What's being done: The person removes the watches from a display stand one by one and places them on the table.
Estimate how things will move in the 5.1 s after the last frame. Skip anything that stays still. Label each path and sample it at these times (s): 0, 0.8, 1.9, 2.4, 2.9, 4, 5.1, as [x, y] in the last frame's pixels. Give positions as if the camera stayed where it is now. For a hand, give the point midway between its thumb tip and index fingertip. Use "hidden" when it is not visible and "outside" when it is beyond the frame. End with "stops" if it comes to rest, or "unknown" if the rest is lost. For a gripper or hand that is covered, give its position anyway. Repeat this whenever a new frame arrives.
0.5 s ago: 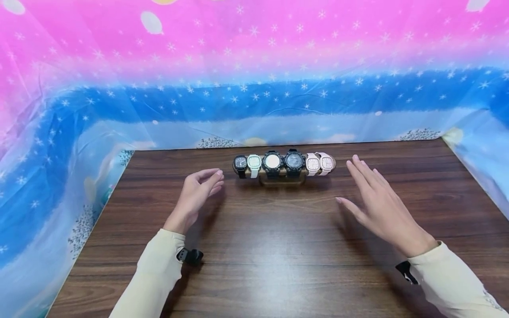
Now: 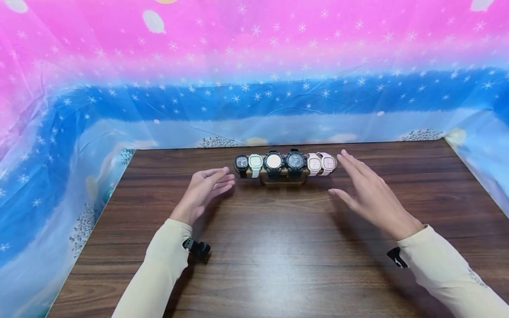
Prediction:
pink square-faced watch: [328, 163] [328, 163] [327, 164] [327, 164] [329, 163] [333, 164] [348, 169]
right hand: [326, 173] [315, 166] [313, 163] [314, 163] [317, 163] [320, 163] [337, 168]

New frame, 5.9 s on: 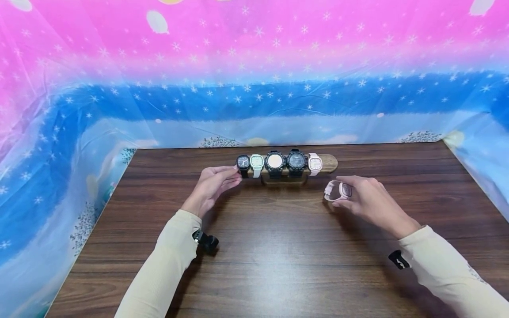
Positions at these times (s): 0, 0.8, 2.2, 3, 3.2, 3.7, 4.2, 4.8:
pink square-faced watch: [339, 191] [300, 204] [266, 208] [261, 210] stops
right hand: [327, 189] [289, 202] [257, 205] [255, 208] [256, 209] [257, 208] [261, 206] [286, 199]

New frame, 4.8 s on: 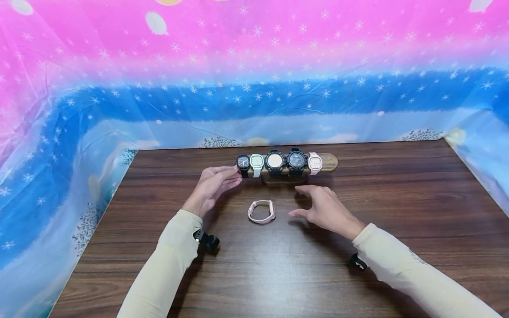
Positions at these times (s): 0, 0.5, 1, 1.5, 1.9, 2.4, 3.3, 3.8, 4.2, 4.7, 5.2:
pink square-faced watch: [315, 163] [315, 163] [315, 163] [315, 163] [315, 163] [314, 163] [314, 163] [318, 163] [323, 163] [330, 163] [337, 163]
right hand: [286, 198] [307, 192] [322, 178] [320, 167] [312, 165] [304, 164] [305, 163] [308, 163] [313, 163] [319, 163] [326, 162]

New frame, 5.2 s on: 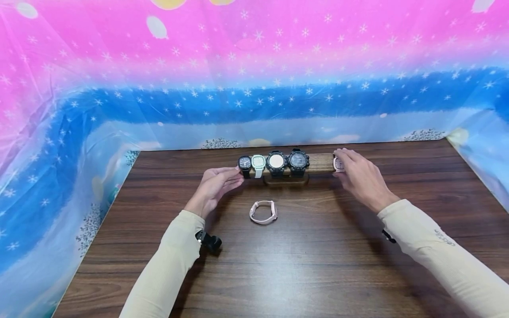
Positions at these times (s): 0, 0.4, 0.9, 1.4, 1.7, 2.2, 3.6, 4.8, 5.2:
pink square-faced watch: [338, 163] [343, 164] [348, 167] [347, 175] [341, 181] [326, 191] [301, 205] [295, 209] [295, 209]
right hand: [327, 163] [332, 163] [337, 166] [336, 173] [331, 178] [317, 187] [294, 199] [291, 205] [291, 206]

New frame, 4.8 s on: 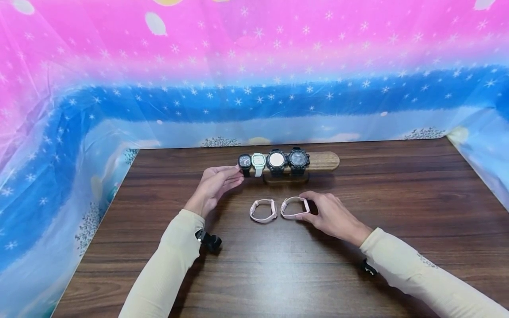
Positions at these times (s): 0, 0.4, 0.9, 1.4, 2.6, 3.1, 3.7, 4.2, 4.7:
right hand: [291, 204] [291, 205] [292, 205] [306, 195] [325, 164] [310, 160] [294, 160] stops

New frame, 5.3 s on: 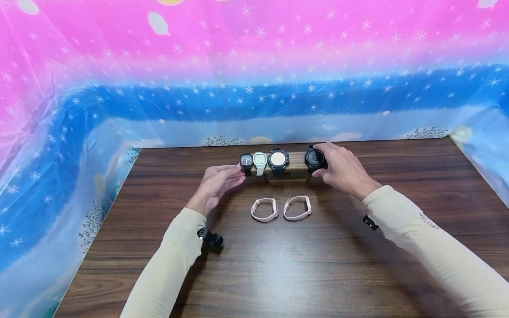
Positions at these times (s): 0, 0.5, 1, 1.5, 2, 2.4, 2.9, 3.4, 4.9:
large black sports watch with dark dial: [315, 159] [327, 159] [338, 157] [351, 159] [358, 167] [353, 179] [345, 188] [335, 195] [330, 202]
right hand: [307, 160] [318, 160] [329, 159] [339, 160] [347, 169] [342, 178] [335, 187] [327, 192] [324, 200]

